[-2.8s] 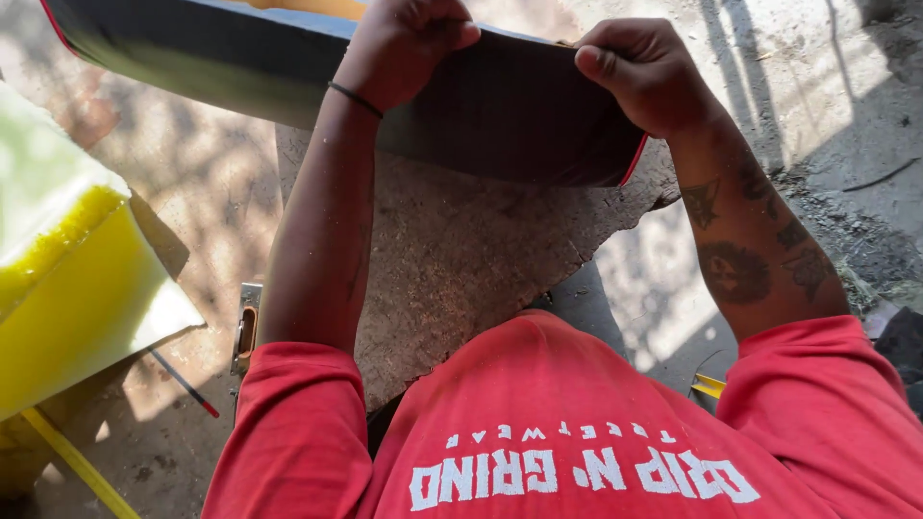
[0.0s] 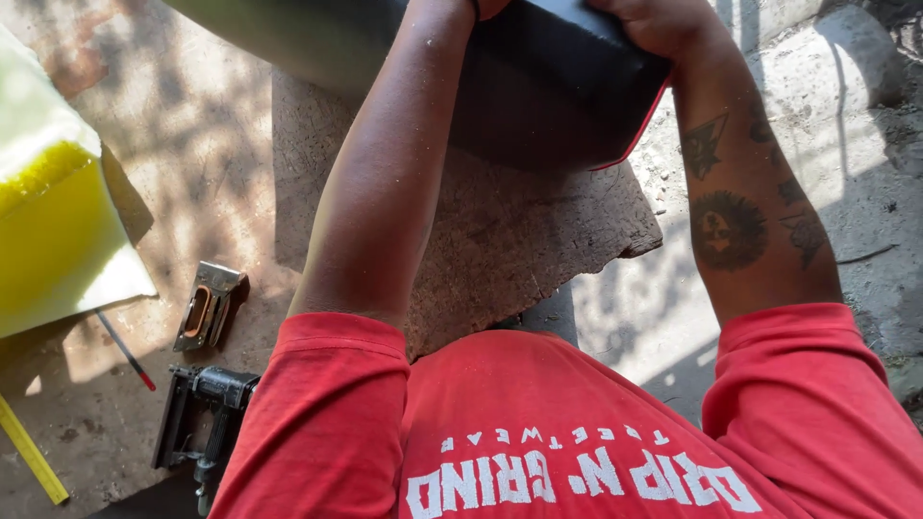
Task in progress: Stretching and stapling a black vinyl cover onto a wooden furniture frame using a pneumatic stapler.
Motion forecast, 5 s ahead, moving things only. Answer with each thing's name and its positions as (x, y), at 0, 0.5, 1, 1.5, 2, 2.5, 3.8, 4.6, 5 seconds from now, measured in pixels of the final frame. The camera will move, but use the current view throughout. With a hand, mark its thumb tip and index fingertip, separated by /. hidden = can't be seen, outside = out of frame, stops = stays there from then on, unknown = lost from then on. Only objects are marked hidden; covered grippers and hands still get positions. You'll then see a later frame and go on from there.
wooden frame with black vinyl cover: (433, 65) (415, 41) (393, 12) outside outside (381, 1) (355, 24) (368, 23) (354, 39)

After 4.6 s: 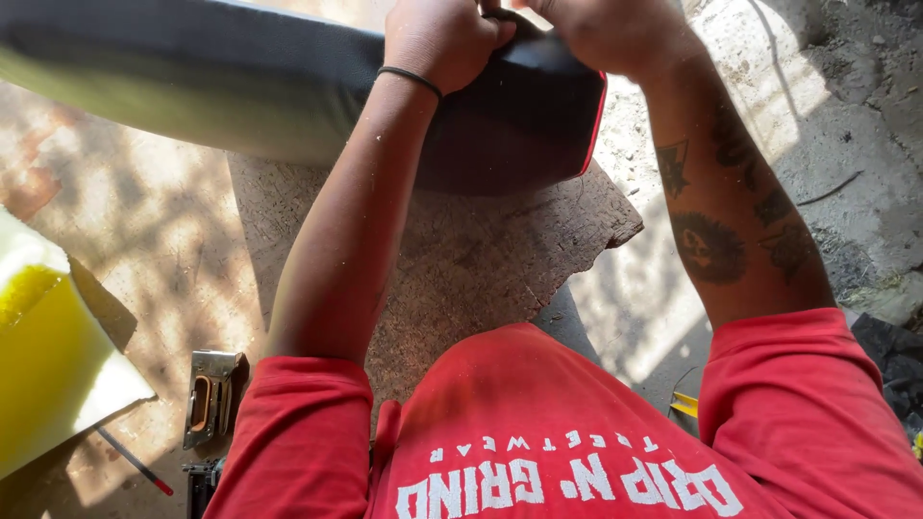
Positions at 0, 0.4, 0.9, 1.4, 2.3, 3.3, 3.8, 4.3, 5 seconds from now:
wooden frame with black vinyl cover: (310, 89) (300, 111) (301, 118) (331, 109) (312, 109) (408, 57) (400, 39) (379, 46) (365, 169)
black pneumatic stapler: (202, 487) (202, 487) (202, 487) (202, 487) (202, 487) (202, 487) (202, 487) (202, 487) (232, 501)
left hand: (512, 24)/(491, 23) (409, 20)/(377, 35) (413, 39)/(400, 42) (443, 39)/(425, 46) (424, 30)/(410, 26) outside unknown

